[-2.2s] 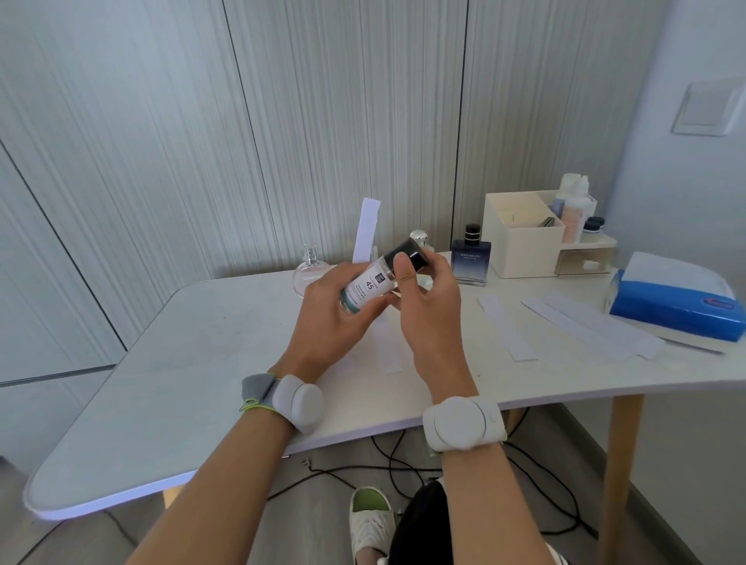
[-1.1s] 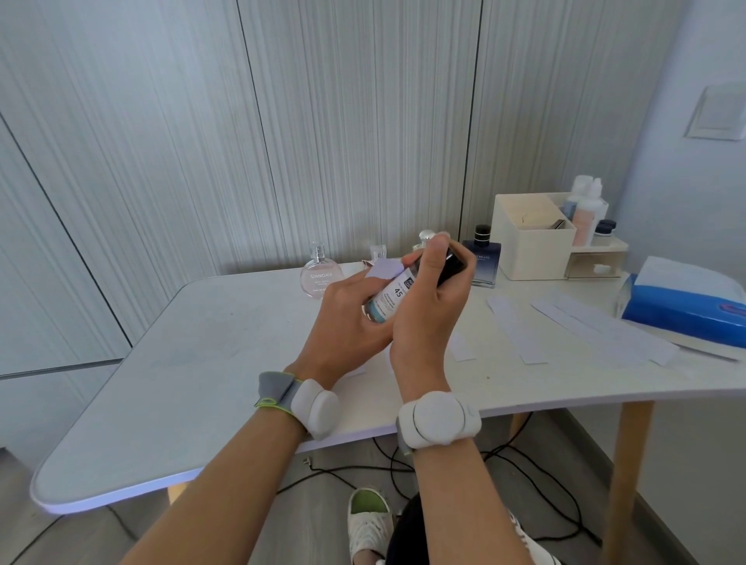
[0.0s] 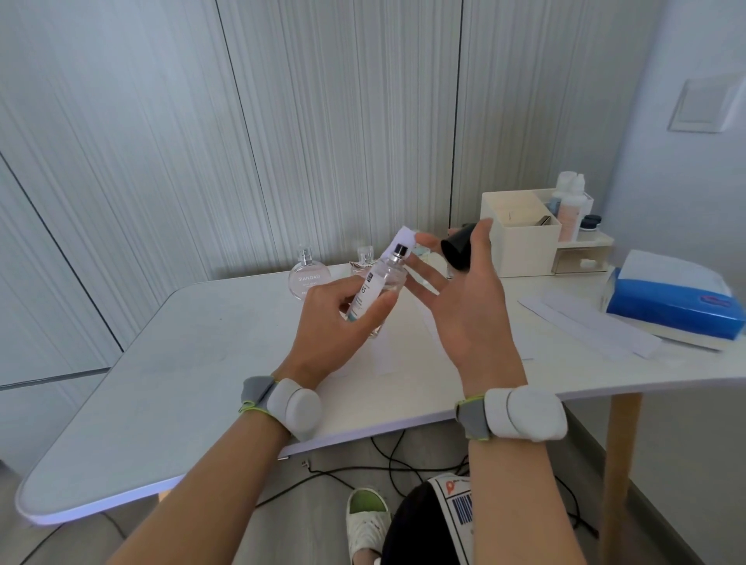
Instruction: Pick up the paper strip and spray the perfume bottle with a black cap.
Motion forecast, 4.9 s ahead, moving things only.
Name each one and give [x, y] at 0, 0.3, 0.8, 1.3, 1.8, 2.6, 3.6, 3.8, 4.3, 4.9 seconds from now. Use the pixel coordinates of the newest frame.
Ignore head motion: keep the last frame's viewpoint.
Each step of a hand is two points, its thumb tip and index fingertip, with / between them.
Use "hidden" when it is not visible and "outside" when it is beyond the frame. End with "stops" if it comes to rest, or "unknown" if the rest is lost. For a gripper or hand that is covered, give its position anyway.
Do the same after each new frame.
clear perfume bottle with white label: [377, 291] [374, 286] [374, 286] [372, 283] [380, 278] [438, 299] [478, 301] [452, 305] [398, 308] [411, 302]
black bottle cap: [459, 248] [488, 260] [470, 305] stops
white paper strip: [397, 245] [379, 253] [375, 253] [367, 253] [372, 253] [354, 266] [360, 274] [357, 273] [361, 268] [372, 255]
left hand: [387, 287]/[382, 300] [384, 284]/[379, 301] [391, 285]/[382, 297] [388, 282]/[380, 293] [393, 288]/[385, 287] [367, 291]/[372, 270] [365, 280]/[355, 249] [360, 273]/[356, 260] [358, 271]/[367, 289] [362, 272]/[372, 285]
right hand: [479, 222]/[443, 232] [472, 233]/[463, 246] [444, 306]/[465, 294] [435, 252]/[439, 254] [392, 256]/[386, 259] [451, 234]/[418, 289] [473, 246]/[459, 321] [471, 237]/[441, 305] [408, 237]/[372, 250] [431, 226]/[375, 238]

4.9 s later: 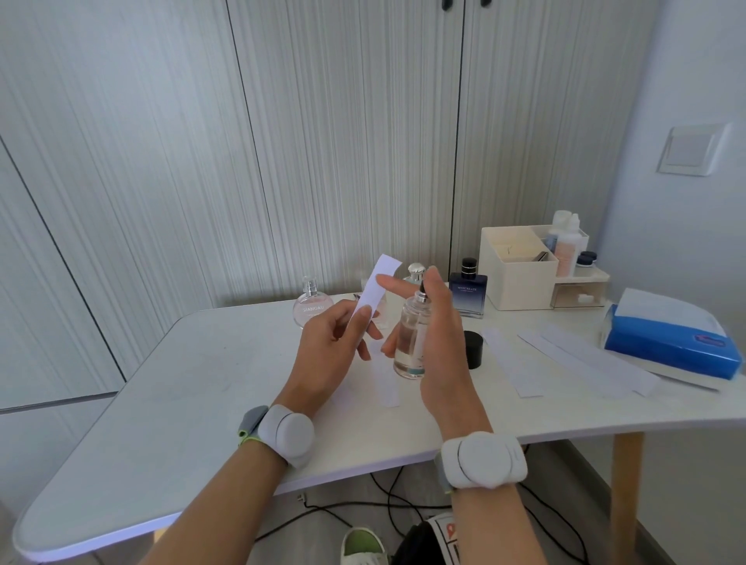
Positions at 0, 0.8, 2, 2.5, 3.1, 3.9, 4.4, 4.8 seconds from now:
clear perfume bottle with white label: [413, 338] [421, 335] [384, 345] [383, 345] [382, 346] [410, 330] [404, 338] [408, 344]
white paper strip: [375, 289] [380, 281] [381, 276] [382, 274] [383, 277] [367, 273] stops
left hand: [365, 305]/[374, 318] [358, 307]/[369, 319] [358, 310]/[368, 327] [357, 313]/[369, 327] [356, 314]/[369, 328] [352, 301]/[363, 313] stops
right hand: [432, 265]/[378, 275] [442, 266]/[398, 279] [390, 282]/[367, 335] [383, 288]/[367, 341] [380, 286]/[368, 343] [400, 315]/[401, 299] [386, 340]/[401, 314] [389, 313]/[409, 301]

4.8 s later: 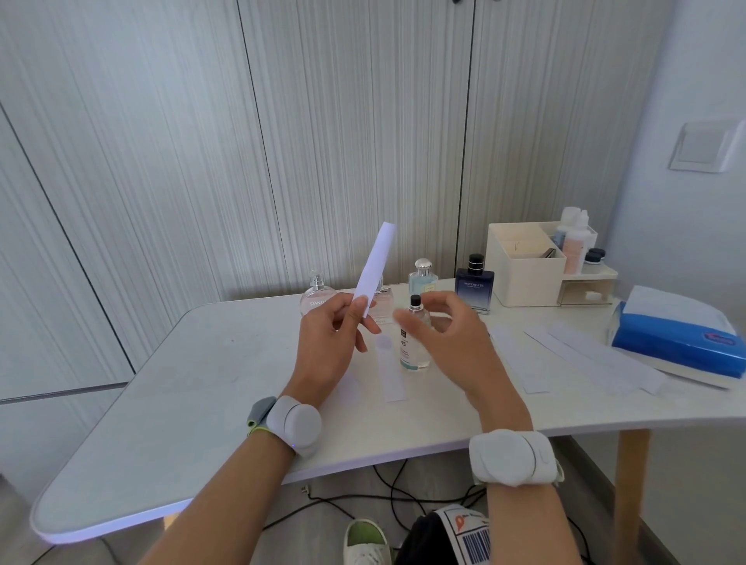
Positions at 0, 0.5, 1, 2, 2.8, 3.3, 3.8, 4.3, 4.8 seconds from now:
clear perfume bottle with white label: [414, 339] [414, 339] [414, 339] [414, 339] [414, 345] [375, 312] [275, 288] [271, 301] [273, 311]
black bottle cap: [476, 342] [475, 341] [439, 285] [416, 306] [416, 309] [378, 271] [269, 248] [266, 267] [267, 276]
white paper strip: [374, 267] [374, 267] [374, 266] [374, 265] [375, 265] [319, 260] [239, 257] [223, 256] [228, 257]
left hand: [358, 294]/[370, 307] [358, 295]/[370, 307] [357, 295]/[371, 307] [357, 294]/[370, 305] [359, 295]/[370, 307] [307, 289]/[323, 300] [233, 289]/[253, 302] [220, 292]/[242, 302] [224, 292]/[247, 302]
right hand: [396, 308]/[416, 297] [454, 344]/[458, 314] [431, 284]/[434, 261] [409, 302]/[406, 279] [410, 308]/[405, 286] [380, 274]/[371, 255] [267, 247]/[262, 232] [255, 266]/[260, 254] [249, 278]/[264, 259]

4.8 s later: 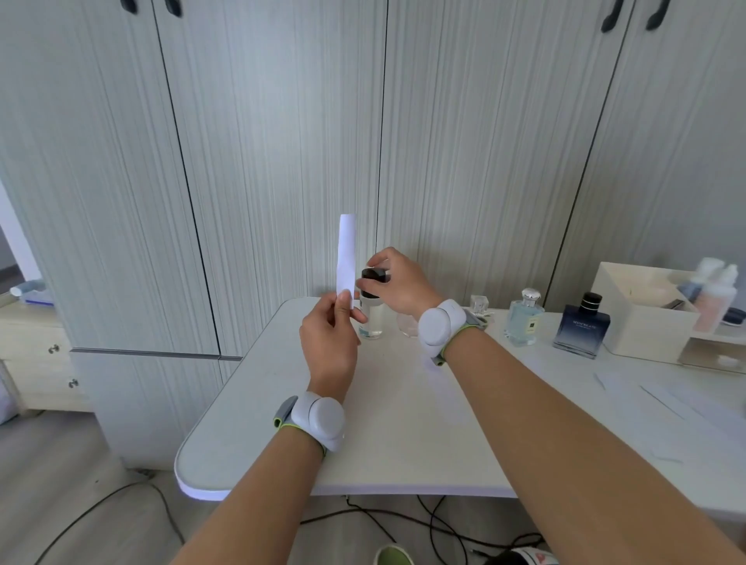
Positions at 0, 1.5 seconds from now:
white paper strip: [346, 259] [371, 376]
left hand: [338, 291]/[355, 304] [321, 289]/[347, 295]
right hand: [357, 281]/[371, 265] [375, 395]/[384, 388]

